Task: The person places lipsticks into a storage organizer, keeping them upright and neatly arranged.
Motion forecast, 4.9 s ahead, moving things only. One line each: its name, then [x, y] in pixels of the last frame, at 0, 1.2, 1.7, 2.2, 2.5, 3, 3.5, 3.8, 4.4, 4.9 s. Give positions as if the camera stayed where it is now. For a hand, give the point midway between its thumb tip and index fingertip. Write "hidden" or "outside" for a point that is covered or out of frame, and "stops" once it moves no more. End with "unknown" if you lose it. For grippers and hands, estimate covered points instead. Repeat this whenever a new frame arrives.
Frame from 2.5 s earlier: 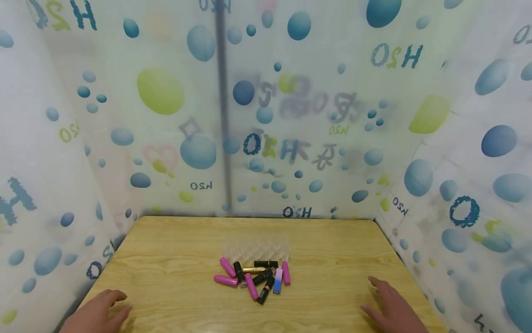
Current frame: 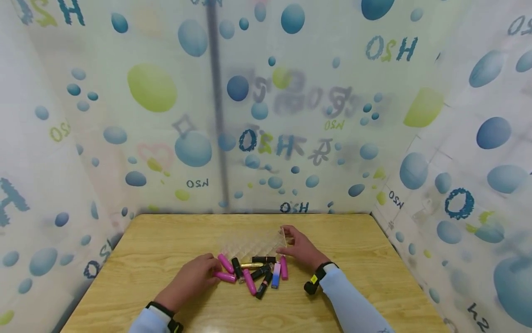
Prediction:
pink lipstick: [225, 277] [219, 244] [221, 234] [224, 241] stops
left hand: [215, 276] [214, 241] [216, 232] [219, 240] [219, 241] [219, 239] [224, 265] [236, 276] [240, 279] [239, 274]

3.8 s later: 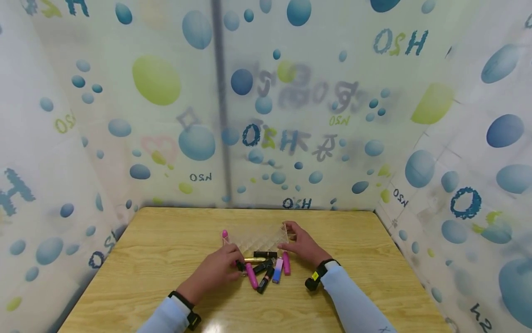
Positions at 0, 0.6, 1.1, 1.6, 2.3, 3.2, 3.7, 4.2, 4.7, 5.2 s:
black lipstick with silver end: [241, 265] [240, 269] [238, 264] [237, 241] [232, 224] [231, 224] [230, 223] [231, 230] stops
left hand: [237, 270] [241, 274] [241, 269] [233, 239] [227, 219] [226, 219] [225, 219] [226, 228] [225, 229] [214, 231]

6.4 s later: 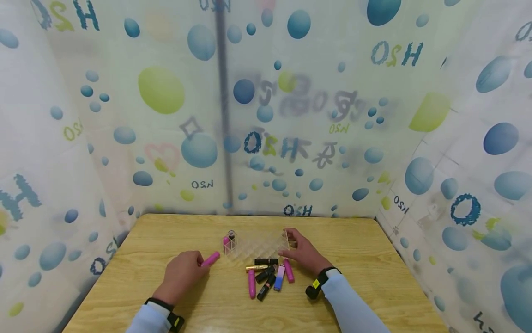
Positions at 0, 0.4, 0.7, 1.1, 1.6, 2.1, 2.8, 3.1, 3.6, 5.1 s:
pink lipstick: [210, 260] [202, 251] [215, 241] [233, 232] [236, 235] [237, 237] stops
pink lipstick: [252, 284] [252, 284] [252, 284] [252, 284] [252, 284] [252, 284] [252, 284] [252, 284] [252, 281] [227, 239]
left hand: [201, 267] [201, 252] [211, 239] [230, 232] [234, 235] [233, 240] [235, 239] [241, 255] [246, 290] [220, 236]

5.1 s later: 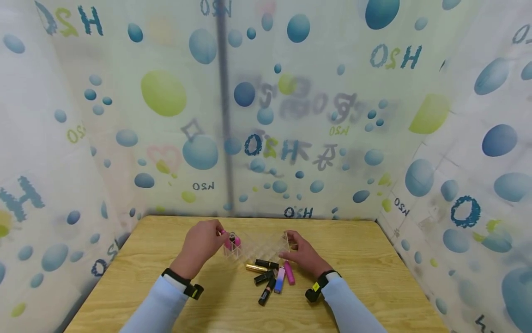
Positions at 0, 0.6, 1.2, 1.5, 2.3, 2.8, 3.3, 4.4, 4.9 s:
black lipstick with label: [267, 292] [267, 292] [267, 292] [267, 292] [267, 292] [267, 292] [268, 288] [249, 239] [243, 228]
left hand: [220, 237] [227, 239] [228, 247] [228, 248] [248, 262] [265, 277] [267, 286] [246, 242] [239, 226]

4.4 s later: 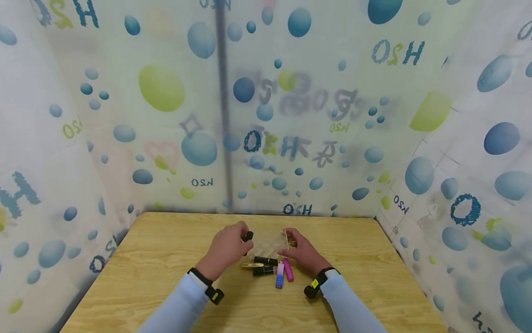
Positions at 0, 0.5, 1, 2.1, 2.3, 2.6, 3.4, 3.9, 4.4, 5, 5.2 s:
black lipstick with label: [248, 237] [242, 225] [243, 229] [243, 234] stops
gold lipstick: [253, 265] [253, 265] [253, 265] [253, 265] [253, 265] [254, 266] [259, 268] [255, 239] [246, 228] [247, 237] [248, 239]
left hand: [245, 239] [238, 223] [239, 230] [244, 232] [254, 243] [255, 262] [255, 269] [252, 242] [243, 230] [243, 239] [244, 239]

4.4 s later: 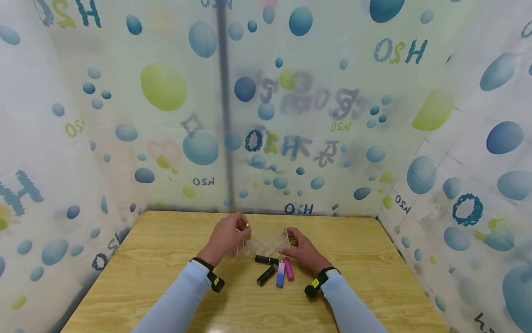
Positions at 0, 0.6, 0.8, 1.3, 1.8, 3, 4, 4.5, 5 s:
gold lipstick: [247, 228] [248, 236] stops
black lipstick: [266, 276] [266, 276] [266, 276] [266, 276] [266, 276] [267, 262] [240, 233] [242, 240] [242, 241]
left hand: [244, 229] [244, 238] [245, 238] [246, 237] [267, 263] [268, 262] [239, 235] [240, 242] [243, 241]

